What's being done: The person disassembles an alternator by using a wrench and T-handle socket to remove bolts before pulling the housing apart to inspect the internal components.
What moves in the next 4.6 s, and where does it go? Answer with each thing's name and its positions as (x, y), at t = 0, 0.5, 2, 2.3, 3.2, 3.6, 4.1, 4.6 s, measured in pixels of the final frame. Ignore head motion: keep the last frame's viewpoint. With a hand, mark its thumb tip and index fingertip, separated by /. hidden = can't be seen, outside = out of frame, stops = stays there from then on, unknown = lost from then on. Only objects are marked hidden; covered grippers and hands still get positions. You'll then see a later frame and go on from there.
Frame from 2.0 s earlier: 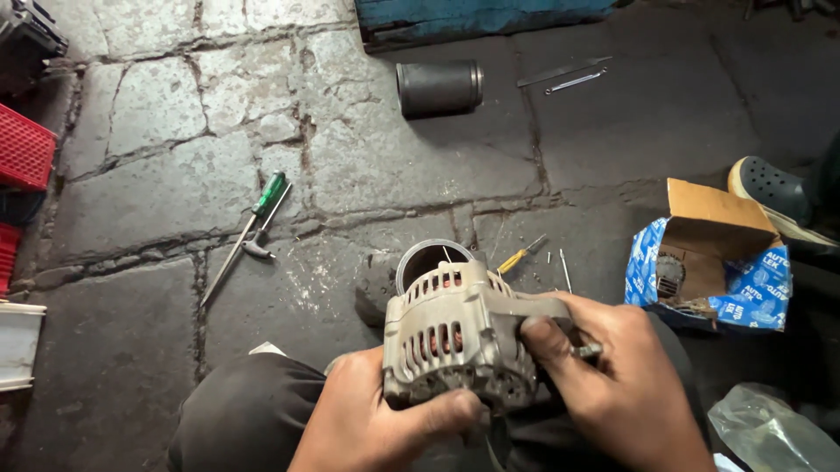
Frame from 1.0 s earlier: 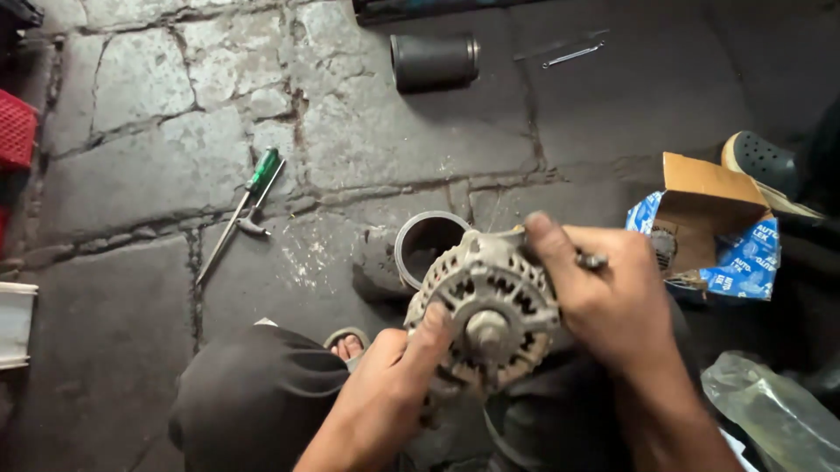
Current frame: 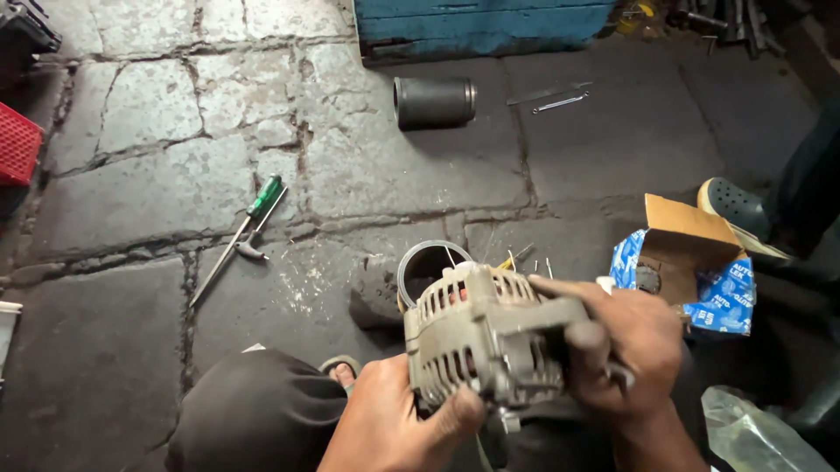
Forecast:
silver alternator: (480, 341) (482, 342) (494, 337) (498, 341) (524, 357) (521, 362) (470, 321) (414, 266)
small steel wrench: (619, 374) (624, 423) (630, 340) (628, 321) (566, 284) (604, 283) (582, 277) (493, 358)
left hand: (479, 398)/(475, 376) (469, 387)/(447, 283) (468, 392)/(461, 270) (520, 402)/(452, 267) (531, 394)/(470, 300) (507, 383)/(460, 310) (508, 373)/(366, 253) (389, 307)/(322, 229)
right hand: (568, 320)/(544, 276) (553, 383)/(550, 295) (622, 296)/(543, 275) (620, 274)/(525, 273) (601, 245)/(547, 286) (599, 249)/(541, 295) (544, 246)/(510, 258) (470, 323)/(463, 285)

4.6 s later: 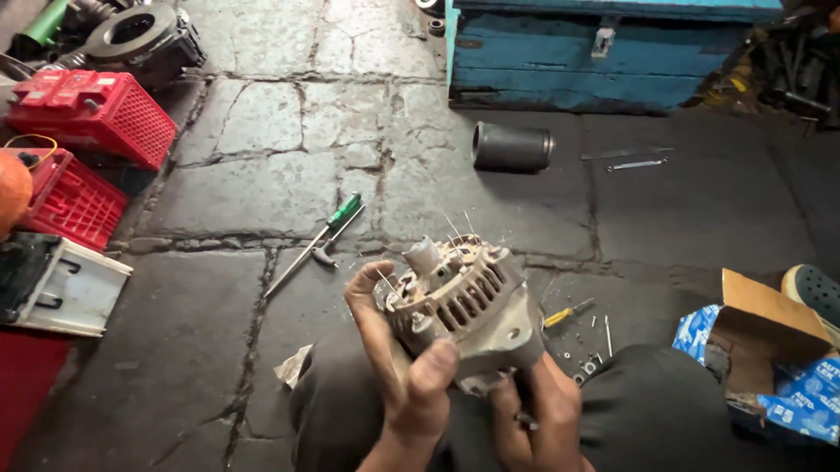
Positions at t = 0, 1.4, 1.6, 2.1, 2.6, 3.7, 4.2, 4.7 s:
silver alternator: (465, 312) (465, 315) (466, 319) (446, 305) (435, 302) (455, 310) (452, 309) (443, 302)
small steel wrench: (526, 417) (535, 405) (531, 404) (518, 401) (530, 380) (509, 396) (521, 408) (522, 369)
left hand: (440, 346)/(390, 263) (433, 362)/(384, 266) (428, 363)/(385, 266) (398, 337)/(377, 255) (371, 324)/(373, 260) (414, 348)/(383, 259) (407, 339)/(382, 257) (399, 335)/(371, 257)
right hand: (508, 377)/(507, 338) (516, 359)/(508, 329) (493, 398)/(515, 355) (490, 370)/(509, 325) (487, 373)/(491, 350) (494, 340)/(511, 403) (499, 391)/(499, 370) (520, 326)/(490, 317)

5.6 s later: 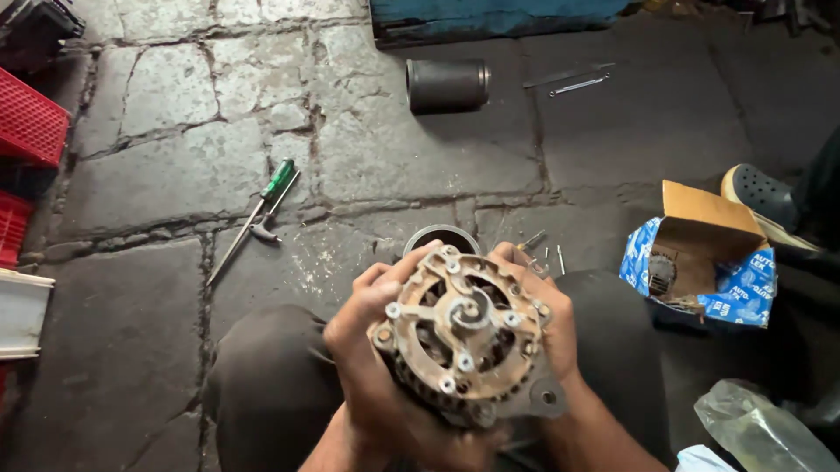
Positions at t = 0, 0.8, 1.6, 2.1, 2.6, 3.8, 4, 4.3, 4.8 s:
silver alternator: (466, 334) (433, 291) (458, 300) (466, 287) (474, 298) stops
small steel wrench: hidden hidden hidden (558, 389) (544, 389) (537, 403) (535, 400) (541, 394) (542, 368)
left hand: (516, 411)/(390, 287) (339, 255)/(361, 226) (503, 351)/(372, 209) (503, 340)/(435, 233) (498, 366)/(453, 233) stops
right hand: (506, 260)/(498, 272) (474, 274)/(457, 276) (512, 252)/(491, 244) (544, 356)/(532, 375) (524, 361)/(517, 381) (533, 364)/(523, 395) (522, 367)/(517, 400) (528, 360)/(518, 392) (521, 353)/(524, 383)

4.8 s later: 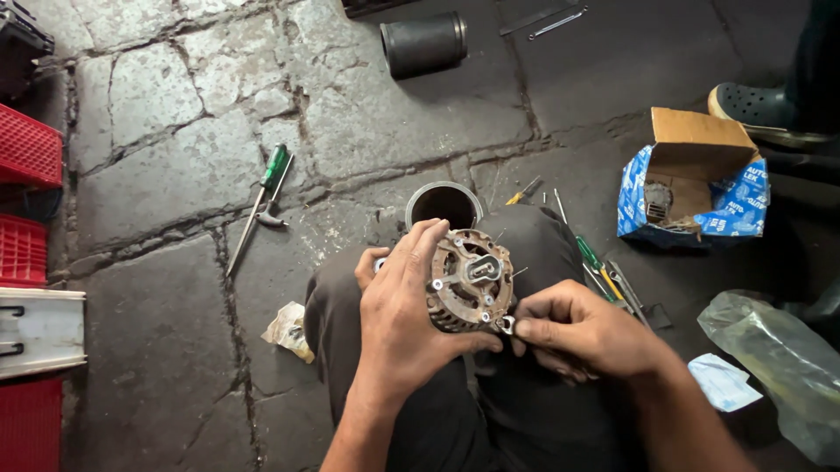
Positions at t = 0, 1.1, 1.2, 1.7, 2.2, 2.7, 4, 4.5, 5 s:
silver alternator: (466, 281) (469, 284) (469, 283) (470, 285) (467, 285) (469, 285) (472, 286) (493, 316) (507, 329)
small steel wrench: (541, 341) (540, 381) (546, 372) (542, 347) (532, 376) (513, 385) (537, 349) (558, 371) (569, 389)
left hand: (497, 344)/(437, 220) (495, 345)/(437, 228) (498, 347)/(440, 227) (498, 348)/(444, 228) (490, 346)/(438, 228) (487, 340)/(440, 229) (498, 351)/(451, 231) (521, 374)/(464, 259) (531, 389)/(469, 268)
right hand: (517, 330)/(524, 357) (536, 328)/(517, 358) (537, 333)/(525, 364) (519, 332)/(526, 356) (516, 332)/(513, 364) (516, 335)/(497, 360) (514, 336)/(523, 360) (538, 353)/(542, 377) (547, 360)/(546, 386)

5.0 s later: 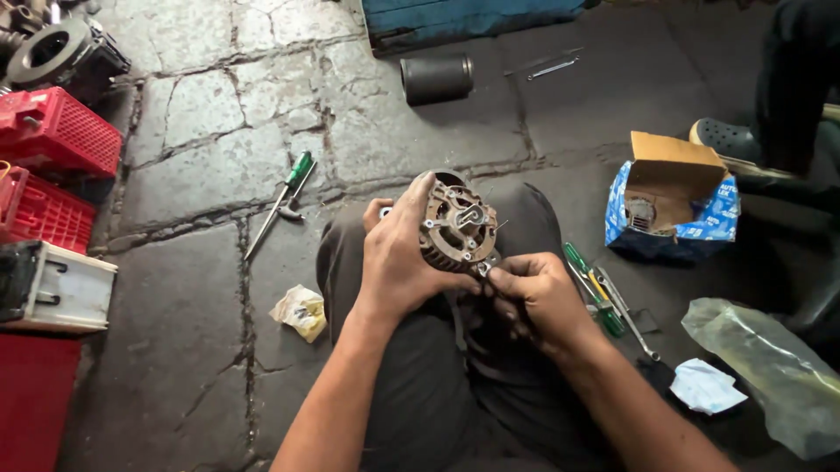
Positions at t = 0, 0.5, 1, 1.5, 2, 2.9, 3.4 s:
silver alternator: (455, 229) (457, 228) (457, 226) (452, 215) (445, 197) (439, 198) (438, 200)
small steel wrench: (509, 294) (503, 310) (495, 311) (524, 252) (528, 196) (505, 188) (490, 212)
left hand: (477, 288)/(426, 175) (477, 282)/(428, 176) (479, 284)/(430, 173) (476, 277)/(425, 161) (440, 202)/(442, 181) (422, 204)/(451, 157) (463, 238)/(377, 136)
right hand: (492, 270)/(492, 292) (493, 272)/(485, 295) (491, 273)/(480, 294) (525, 252)/(516, 269) (526, 206)/(519, 186) (518, 205)/(488, 178) (488, 219)/(484, 204)

